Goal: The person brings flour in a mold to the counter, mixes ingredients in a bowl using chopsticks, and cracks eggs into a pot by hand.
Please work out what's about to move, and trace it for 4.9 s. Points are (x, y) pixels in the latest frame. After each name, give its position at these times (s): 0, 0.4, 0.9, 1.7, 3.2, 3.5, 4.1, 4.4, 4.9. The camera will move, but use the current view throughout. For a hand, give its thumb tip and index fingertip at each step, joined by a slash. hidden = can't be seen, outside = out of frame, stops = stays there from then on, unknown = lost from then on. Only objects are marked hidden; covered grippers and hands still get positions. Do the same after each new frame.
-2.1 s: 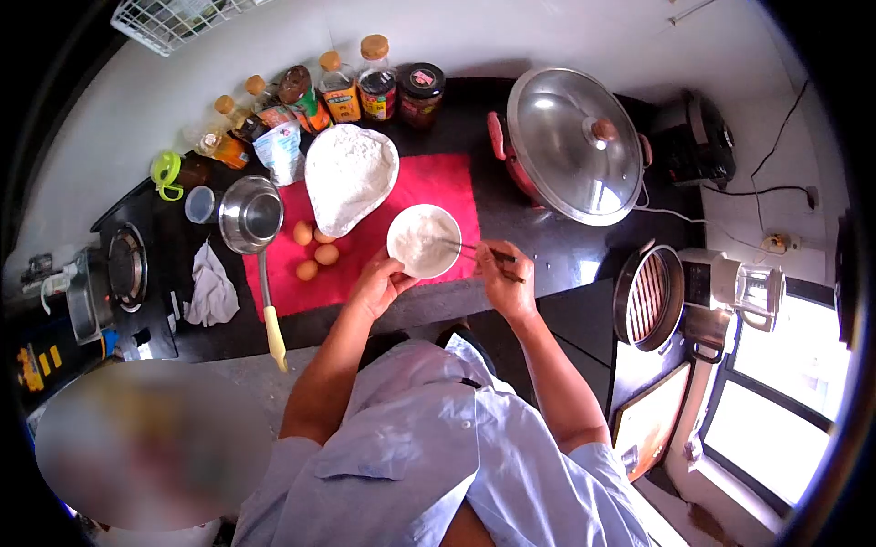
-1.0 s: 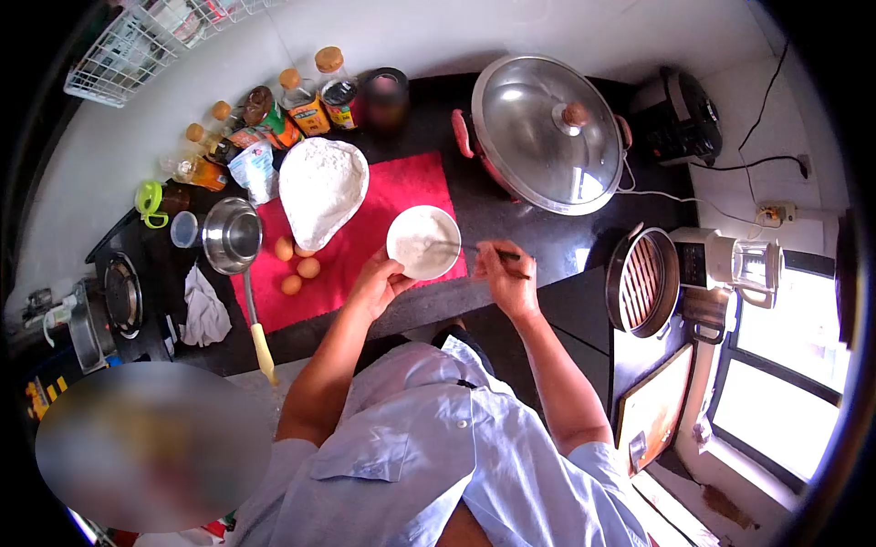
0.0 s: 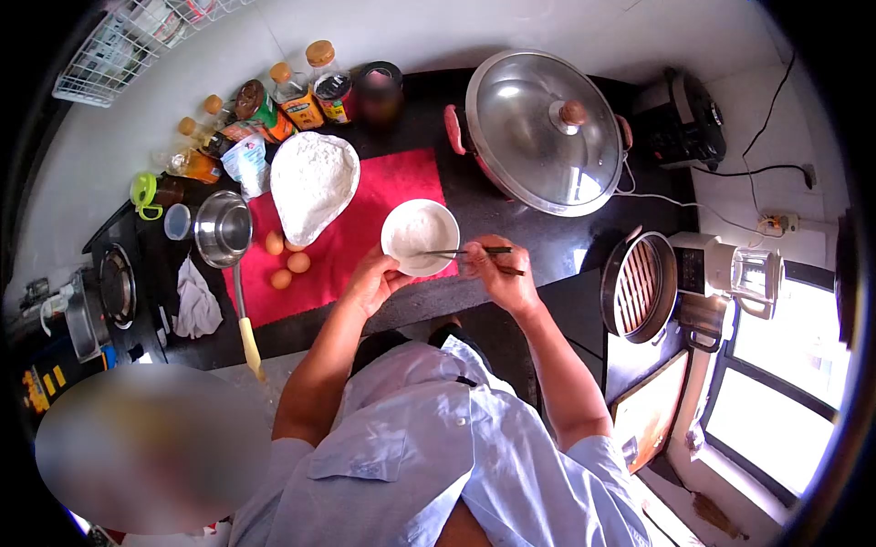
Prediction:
pair of dark chopsticks: (471, 257) (477, 236) (474, 233) (483, 234) (456, 229) (453, 230) (468, 232) (469, 255) (485, 256)
left hand: (400, 257)/(405, 240) (403, 262)/(408, 244) (407, 256)/(410, 236) (411, 250)/(414, 233) (350, 311)/(354, 292) (334, 323)/(337, 305) (321, 335)/(325, 318) (315, 344)/(318, 327) (320, 367)/(319, 348)
right hand: (471, 248)/(469, 250) (476, 234)/(470, 238) (477, 232)/(472, 237) (488, 229)/(482, 229) (463, 222)/(459, 224) (457, 223)/(452, 227) (471, 223)/(466, 224) (484, 248)/(477, 246) (512, 251)/(499, 252)

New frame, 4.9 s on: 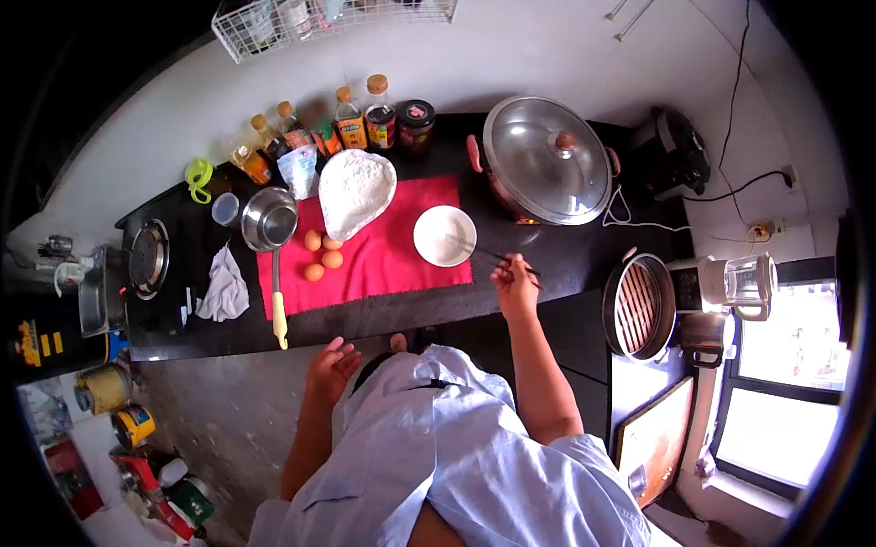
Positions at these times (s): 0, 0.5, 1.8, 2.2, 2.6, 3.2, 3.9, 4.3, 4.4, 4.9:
pair of dark chopsticks: (497, 260) (488, 257) (450, 229) (450, 227) (453, 234) stops
steel saucepan with yellow handle: (270, 219) (270, 219) (270, 219) (270, 219) (270, 219) (270, 219) (252, 244) (173, 305) (145, 339) (141, 425)
left hand: (339, 353)/(339, 339) (336, 377)/(336, 364) (351, 421)/(349, 413) (350, 433)/(352, 428) (281, 358)/(290, 348) (281, 299)/(288, 306) (247, 351)/(254, 344) (201, 419)/(208, 408) (181, 445)/(187, 432) (167, 482)/(171, 477)
right hand: (520, 255)/(509, 257) (516, 259)/(510, 262) (453, 264)/(449, 253) (448, 261)/(445, 249) (450, 265)/(443, 241) (331, 320)/(336, 308) (344, 247)/(344, 251) (282, 324)/(285, 328) (266, 352)/(270, 355) (211, 426)/(215, 426)

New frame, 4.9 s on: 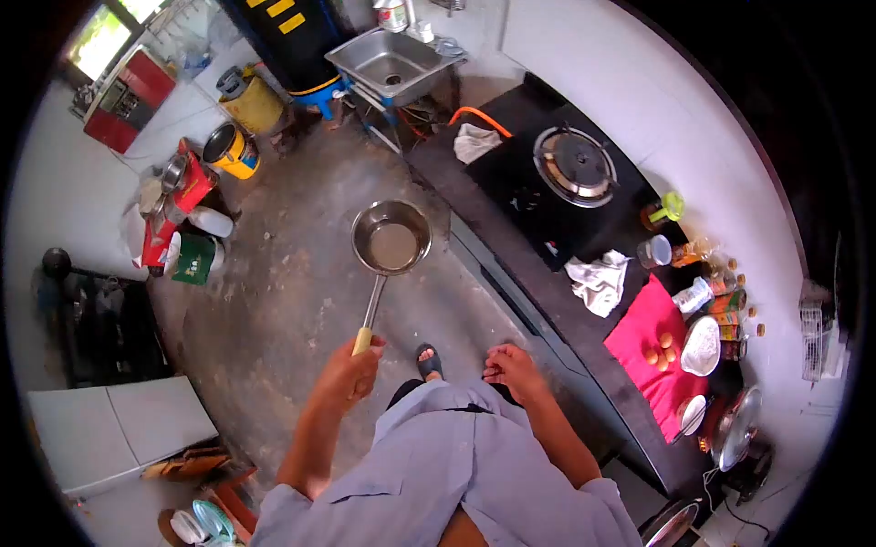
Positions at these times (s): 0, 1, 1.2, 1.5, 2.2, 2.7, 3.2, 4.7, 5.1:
steel saucepan with yellow handle: (391, 238) (372, 133) (391, 129) (428, 154) (458, 160) (467, 154) stops
small white plastic tap: hidden hidden hidden (462, 110) (474, 131) stops
left hand: (379, 351)/(383, 346) (340, 171)/(339, 177) (354, 158)/(352, 164) (388, 180)/(385, 185) (424, 180)/(425, 181) (430, 175)/(428, 175) stops
right hand: (491, 356)/(489, 358) (373, 156)/(378, 156) (384, 137)/(388, 140) (421, 137)/(431, 143) (480, 145)/(490, 146) (482, 151)/(491, 151) (479, 147)/(488, 149) (479, 144)/(488, 142) (478, 143)/(488, 140)

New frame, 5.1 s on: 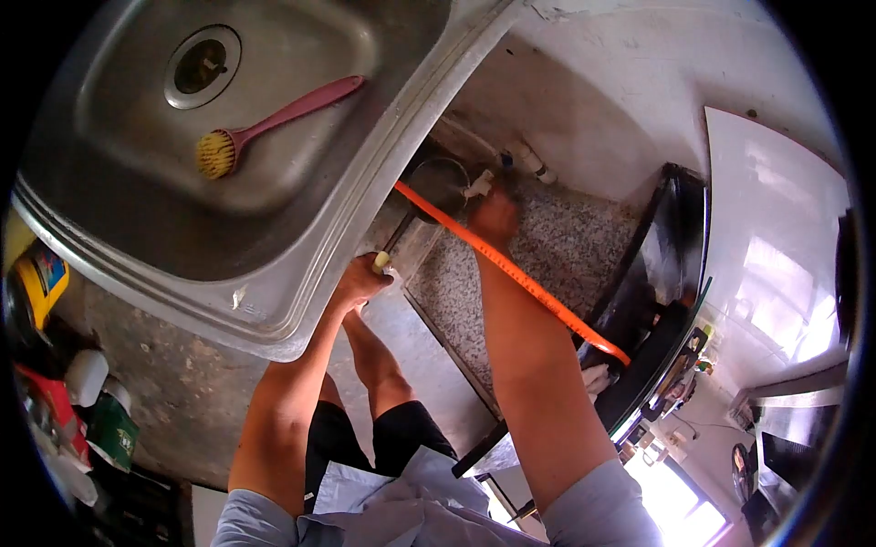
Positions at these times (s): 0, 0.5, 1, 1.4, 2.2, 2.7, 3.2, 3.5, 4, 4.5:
steel saucepan with yellow handle: (439, 189) (439, 189) (438, 189) (437, 188) (434, 195) (377, 253) (413, 483) outside hidden hidden
left hand: (387, 278)/(383, 271) (389, 278)/(386, 270) (388, 280)/(384, 270) (389, 278)/(384, 268) (383, 284)/(381, 272) (310, 366)/(310, 348) outside outside unknown
right hand: (474, 185)/(492, 174) (471, 181)/(490, 167) (473, 196)/(489, 186) (472, 191)/(488, 175) (466, 199)/(463, 202) (350, 323)/(354, 310) (393, 478)/(388, 460) (436, 485)/(435, 466) (443, 486)/(441, 470) (448, 492)/(445, 479)

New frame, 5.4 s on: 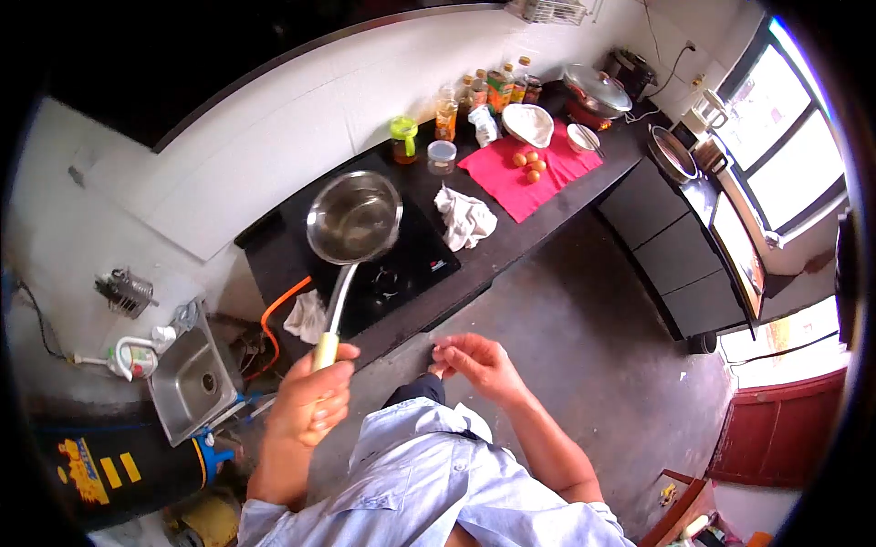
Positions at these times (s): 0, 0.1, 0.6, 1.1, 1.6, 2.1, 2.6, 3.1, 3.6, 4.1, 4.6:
steel saucepan with yellow handle: (355, 217) (413, 200) (522, 180) (513, 169) (487, 173) (452, 164) (446, 181) (459, 173) stops
crumpled white rag: (465, 219) (465, 219) (465, 219) (465, 219) (465, 219) (484, 220) (482, 218) (489, 218) stops
left hand: (343, 368)/(352, 353) (408, 334)/(408, 324) (549, 253)/(543, 249) (462, 184)/(463, 184) (436, 158)/(436, 155) (486, 228)/(475, 212) (479, 232)/(458, 214) (457, 194)/(449, 199) (457, 196)/(456, 199) (455, 206)/(458, 206) (491, 215)/(489, 214)
right hand: (448, 351)/(438, 344) (465, 301)/(451, 297) (514, 224)/(515, 225) (548, 197)/(544, 196) (540, 185)/(537, 188) (505, 160)/(504, 163) (481, 146)/(472, 148) (468, 138)/(466, 138) (523, 189)/(512, 180) (534, 217)/(525, 212) (548, 172)/(537, 160)

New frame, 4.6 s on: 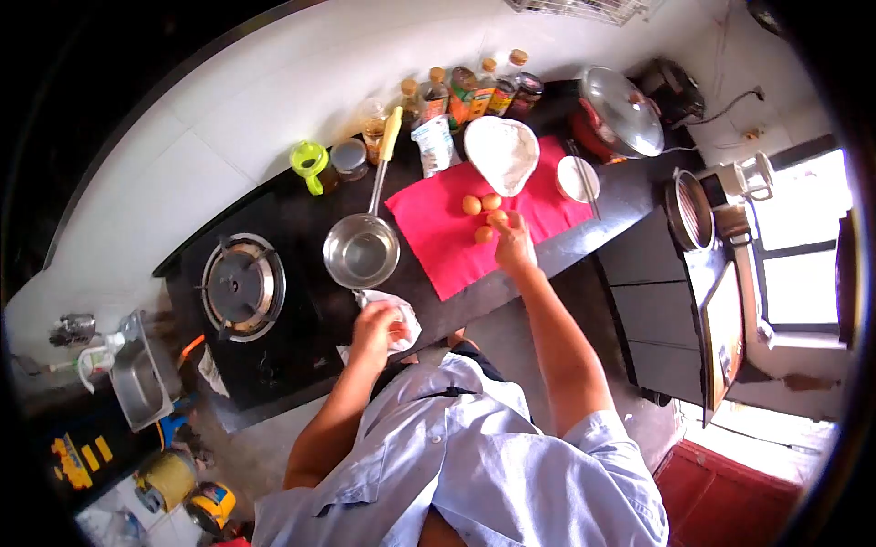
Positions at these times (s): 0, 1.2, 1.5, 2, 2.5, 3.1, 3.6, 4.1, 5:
brown egg: (498, 219) (470, 243) (403, 253) (375, 233) (372, 243) (378, 242) (379, 240) (378, 239) hidden
brown egg: (483, 234) (447, 259) (377, 270) (348, 264) (348, 257) (356, 256) (358, 254) (354, 255) (337, 246)
left hand: (393, 311)/(393, 304) (443, 256)/(449, 255) (365, 266)/(375, 256) (333, 263)/(344, 256) (353, 261)/(353, 248) (359, 262)/(349, 241) (361, 261)/(350, 240) (354, 262)/(347, 239) (330, 260)/(333, 233)
right hand: (502, 239)/(492, 219) (474, 249)/(474, 229) (409, 265)/(393, 238) (372, 251)/(361, 218) (361, 259)/(353, 248) (365, 258)/(358, 246) (366, 256)/(360, 244) (368, 254)/(360, 240) (371, 238)/(354, 227)

